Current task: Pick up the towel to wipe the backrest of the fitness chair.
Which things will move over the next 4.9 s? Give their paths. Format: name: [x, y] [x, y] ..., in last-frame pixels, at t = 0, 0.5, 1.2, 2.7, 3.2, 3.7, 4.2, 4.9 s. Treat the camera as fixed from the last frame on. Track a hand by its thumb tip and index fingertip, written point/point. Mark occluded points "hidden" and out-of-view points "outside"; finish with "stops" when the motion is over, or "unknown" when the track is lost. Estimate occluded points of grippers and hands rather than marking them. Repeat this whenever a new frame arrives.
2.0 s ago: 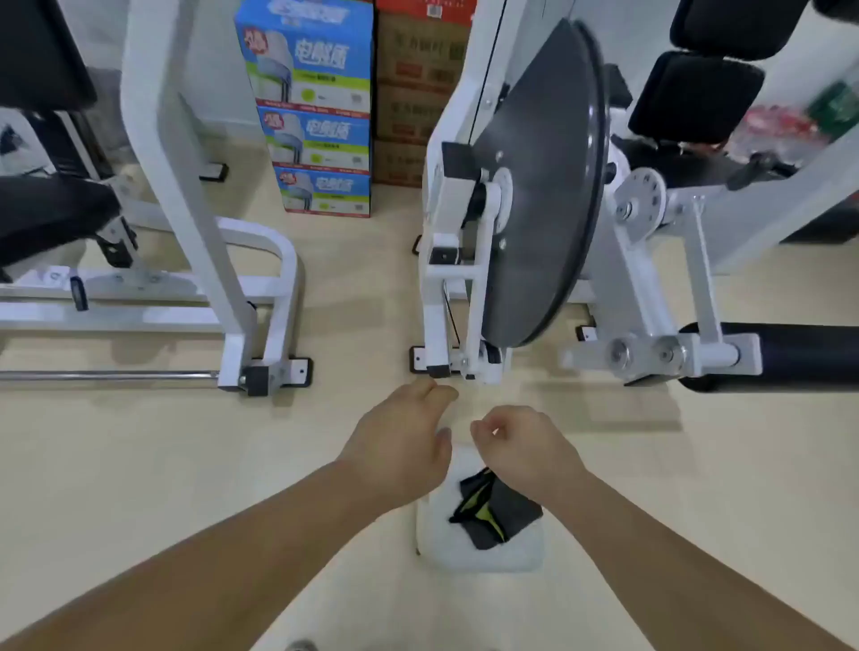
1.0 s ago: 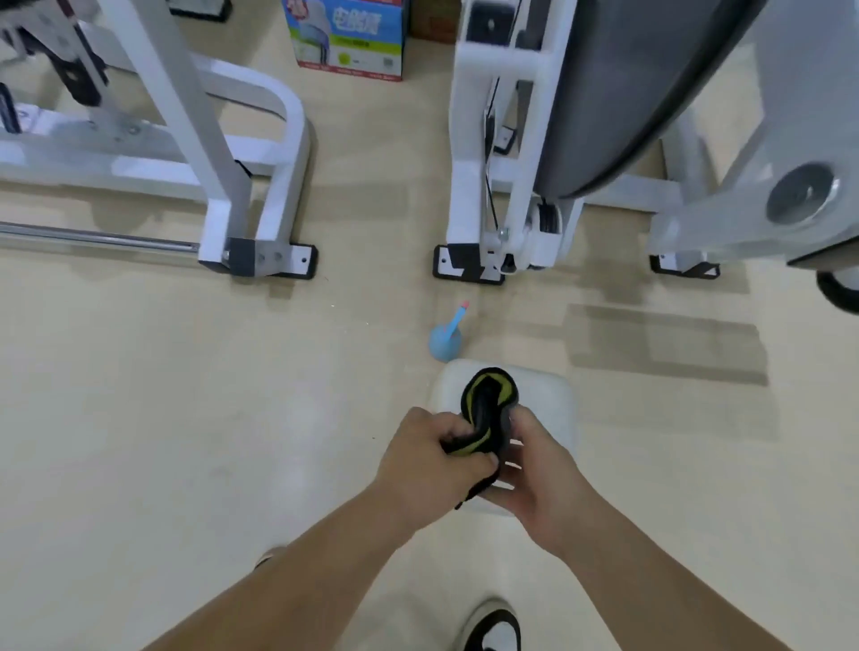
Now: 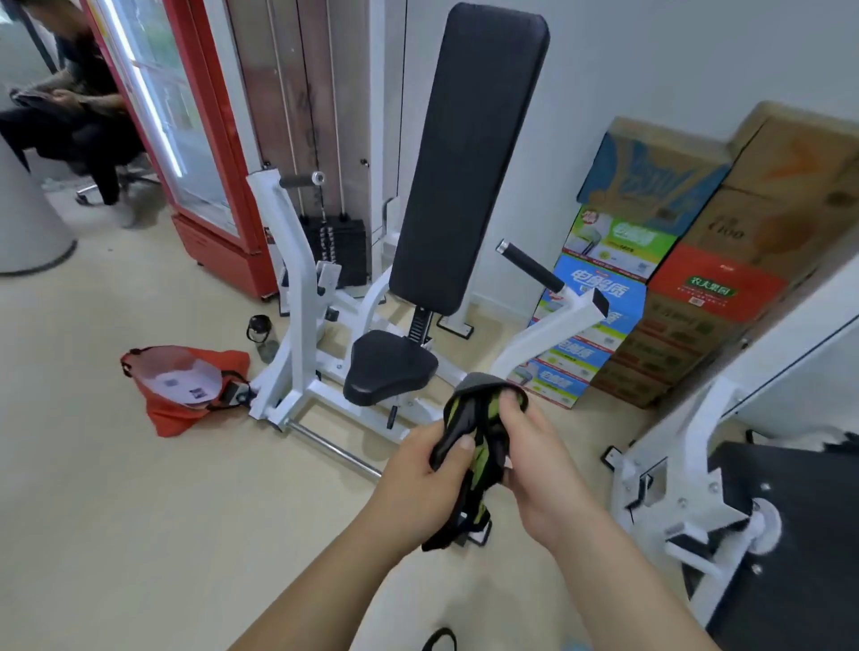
gray and green towel: [474, 450] [433, 194] [427, 68] outside outside outside outside [473, 4]
left hand: [473, 435]/[474, 449] [421, 194]/[431, 201] [446, 108]/[445, 95] [481, 47]/[486, 25] [516, 12]/outside outside [513, 12]/outside outside/[492, 10]
right hand: [501, 389]/[476, 388] [438, 190]/[422, 211] [444, 70]/[433, 92] [545, 31]/[540, 15] [545, 32]/[538, 15] [545, 33]/[542, 21] stops

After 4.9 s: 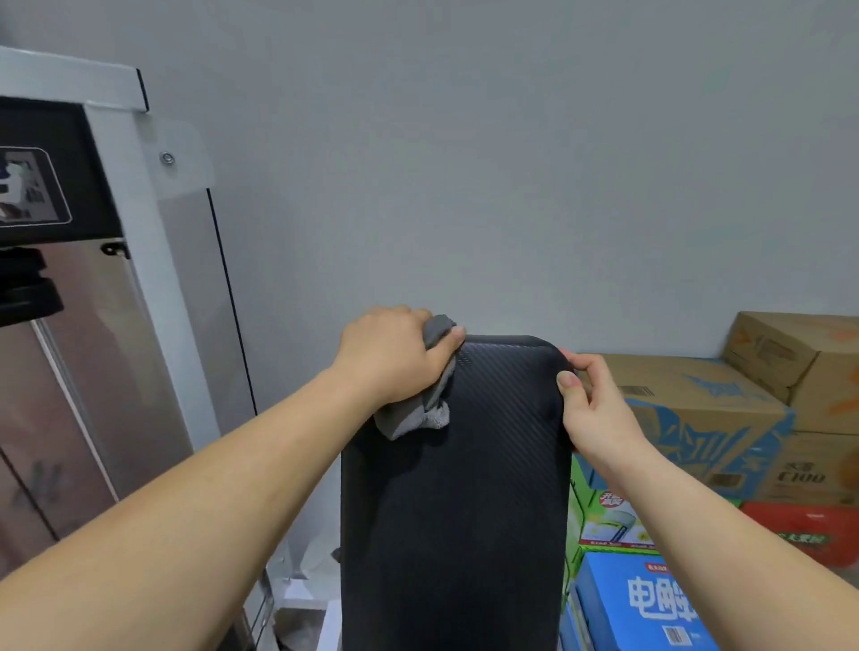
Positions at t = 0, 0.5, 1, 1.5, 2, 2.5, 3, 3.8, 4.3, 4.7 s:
gray and green towel: [421, 383] [502, 385] [466, 391] [453, 392] [501, 515] [525, 506] [395, 404] [398, 407] [515, 367] [516, 590]
left hand: [466, 330]/[431, 337] [515, 401]/[521, 334] [452, 453]/[454, 412] [475, 398]/[446, 368] [549, 462]/[508, 457] [525, 447]/[508, 433] [468, 442]/[416, 371] [428, 449]/[403, 411] [531, 399]/[526, 355] [495, 633]/[532, 614]
right hand: [563, 371]/[552, 356] [562, 370]/[555, 360] [564, 365]/[556, 355] [564, 369]/[554, 357] [565, 369]/[559, 349] [521, 470]/[504, 458] [566, 399]/[570, 365] [566, 406]/[559, 374] [571, 408]/[553, 385] [583, 513]/[564, 501]

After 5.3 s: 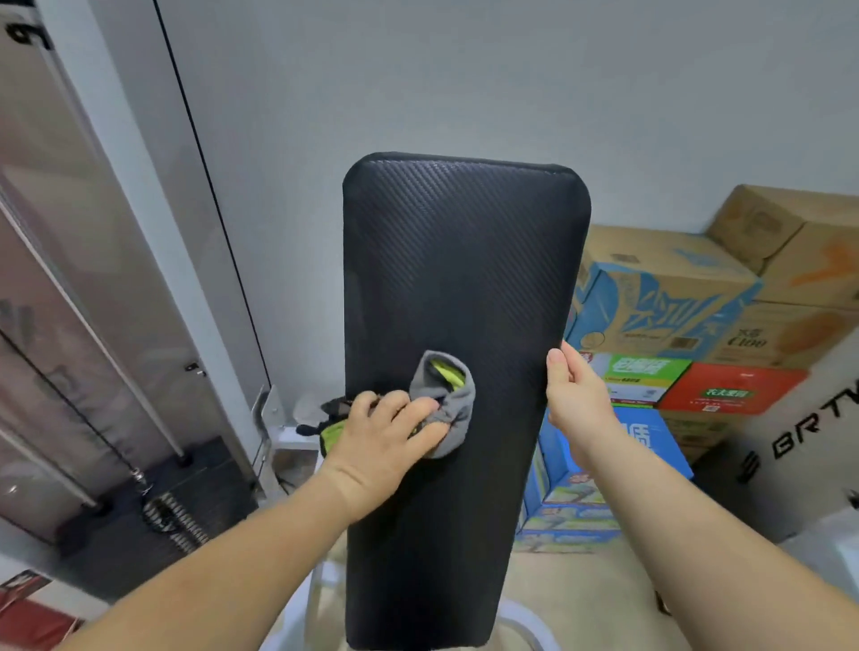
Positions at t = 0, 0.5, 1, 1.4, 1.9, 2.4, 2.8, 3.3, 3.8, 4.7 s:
gray and green towel: [423, 405] [354, 258] [335, 267] [336, 441] [341, 238] [355, 156] [353, 293] [457, 447] [504, 202] [615, 378]
left hand: [401, 444]/[433, 423] [377, 314]/[352, 258] [330, 258]/[324, 232] [326, 415]/[317, 405] [357, 264]/[322, 229] [362, 153]/[333, 118] [365, 333]/[357, 283] [441, 489]/[463, 475] [509, 260]/[520, 206] [570, 322]/[566, 264]
right hand: [555, 352]/[560, 339] [433, 263]/[464, 182] [380, 280]/[407, 155] [374, 286]/[402, 160] [370, 287]/[401, 156] [371, 283]/[402, 153] [438, 260]/[446, 155] [559, 327]/[580, 264] [563, 334]/[568, 279] [628, 327]/[628, 325]

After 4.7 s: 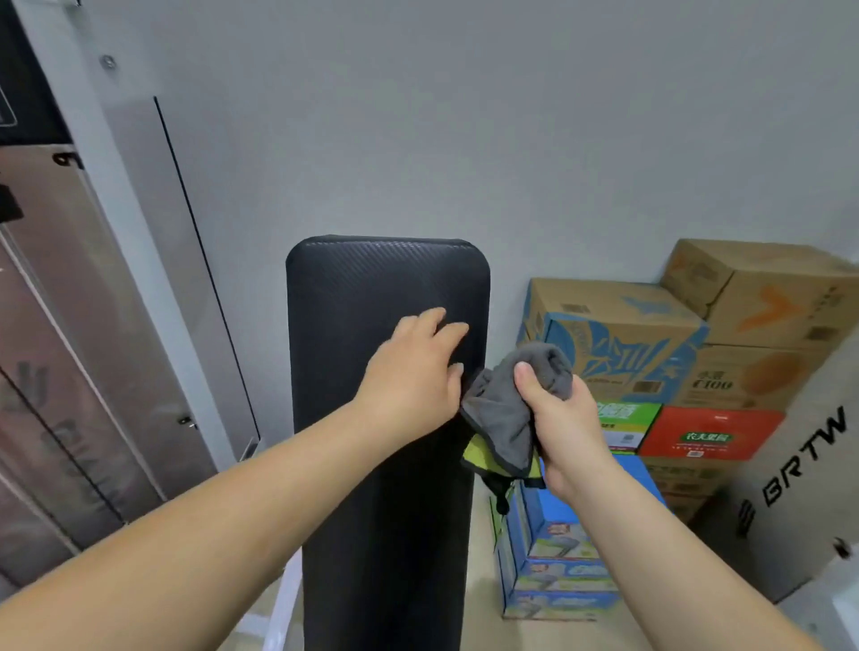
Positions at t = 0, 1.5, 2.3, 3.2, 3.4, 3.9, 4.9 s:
gray and green towel: [513, 409] [486, 511] [481, 539] [436, 309] [413, 418] [350, 552] [357, 567]
left hand: [464, 361]/[463, 315] [438, 369]/[447, 288] [441, 492]/[446, 430] [337, 480]/[335, 414] [321, 528]/[312, 465] [363, 584]/[356, 503] [375, 598]/[362, 557]
right hand: [515, 364]/[526, 364] [484, 496]/[481, 484] [480, 495]/[477, 490] [429, 351]/[432, 308] [410, 464]/[407, 426] [346, 530]/[335, 532] [441, 513]/[478, 486]

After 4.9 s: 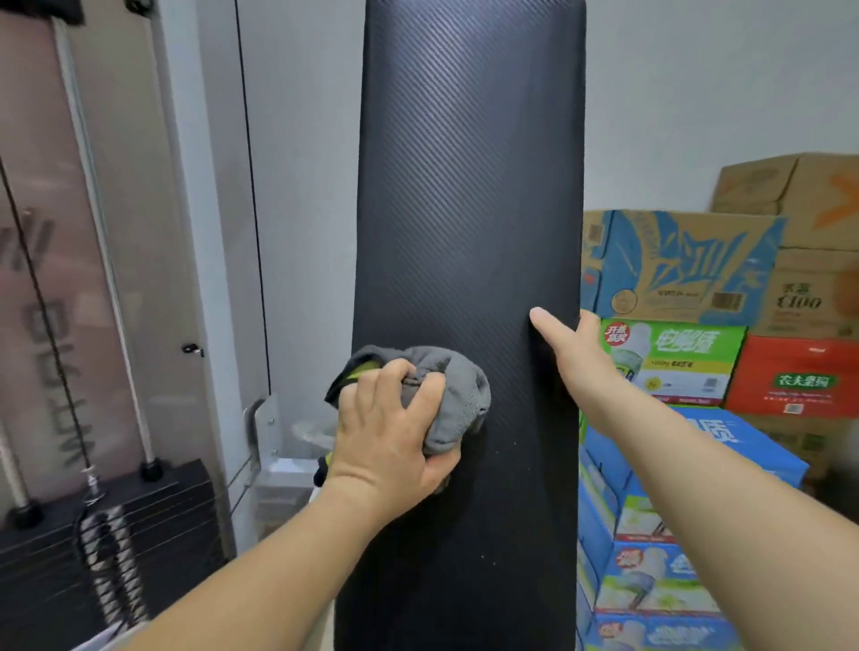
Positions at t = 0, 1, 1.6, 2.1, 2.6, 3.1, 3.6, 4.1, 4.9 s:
gray and green towel: [423, 396] [504, 277] [455, 383] [418, 575] [490, 557] outside [472, 569] [401, 466] [352, 328]
left hand: [450, 443]/[430, 384] [520, 298]/[510, 239] [444, 417]/[455, 364] [393, 593]/[429, 554] [453, 572]/[495, 533] outside outside/[458, 548] [376, 489]/[397, 445] [360, 328]/[365, 297]
right hand: [540, 306]/[577, 304] [586, 361]/[564, 344] [563, 444]/[563, 450] [548, 518]/[548, 524] [579, 554]/[546, 556] [608, 578]/[587, 595] [548, 574]/[565, 554] [465, 481]/[474, 435] [372, 358]/[399, 278]

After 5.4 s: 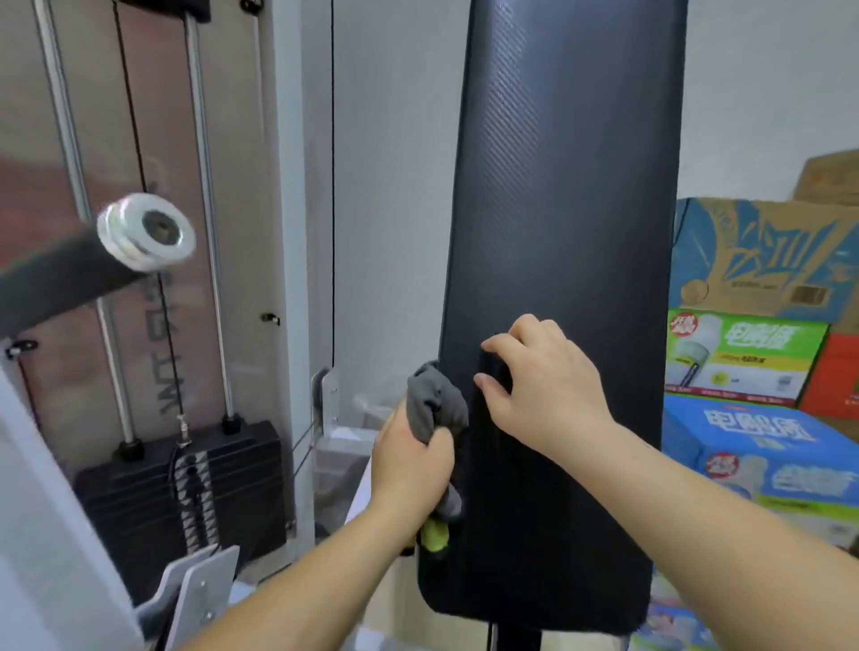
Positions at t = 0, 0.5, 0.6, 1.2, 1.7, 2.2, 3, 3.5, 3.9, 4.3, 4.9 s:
gray and green towel: [435, 430] outside [443, 594] [718, 387] [699, 191] [691, 305] outside outside outside outside outside
left hand: [435, 442]/[446, 426] [421, 644]/[417, 643] [455, 589]/[454, 559] [640, 350]/[636, 298] [626, 292]/[631, 218] [626, 291]/[629, 217] outside/[583, 645] outside outside outside outside
right hand: [478, 377]/[488, 346] [469, 561]/[474, 551] [476, 556]/[473, 530] [717, 351]/[732, 336] [678, 168]/[675, 193] [677, 268]/[668, 290] outside outside outside outside outside

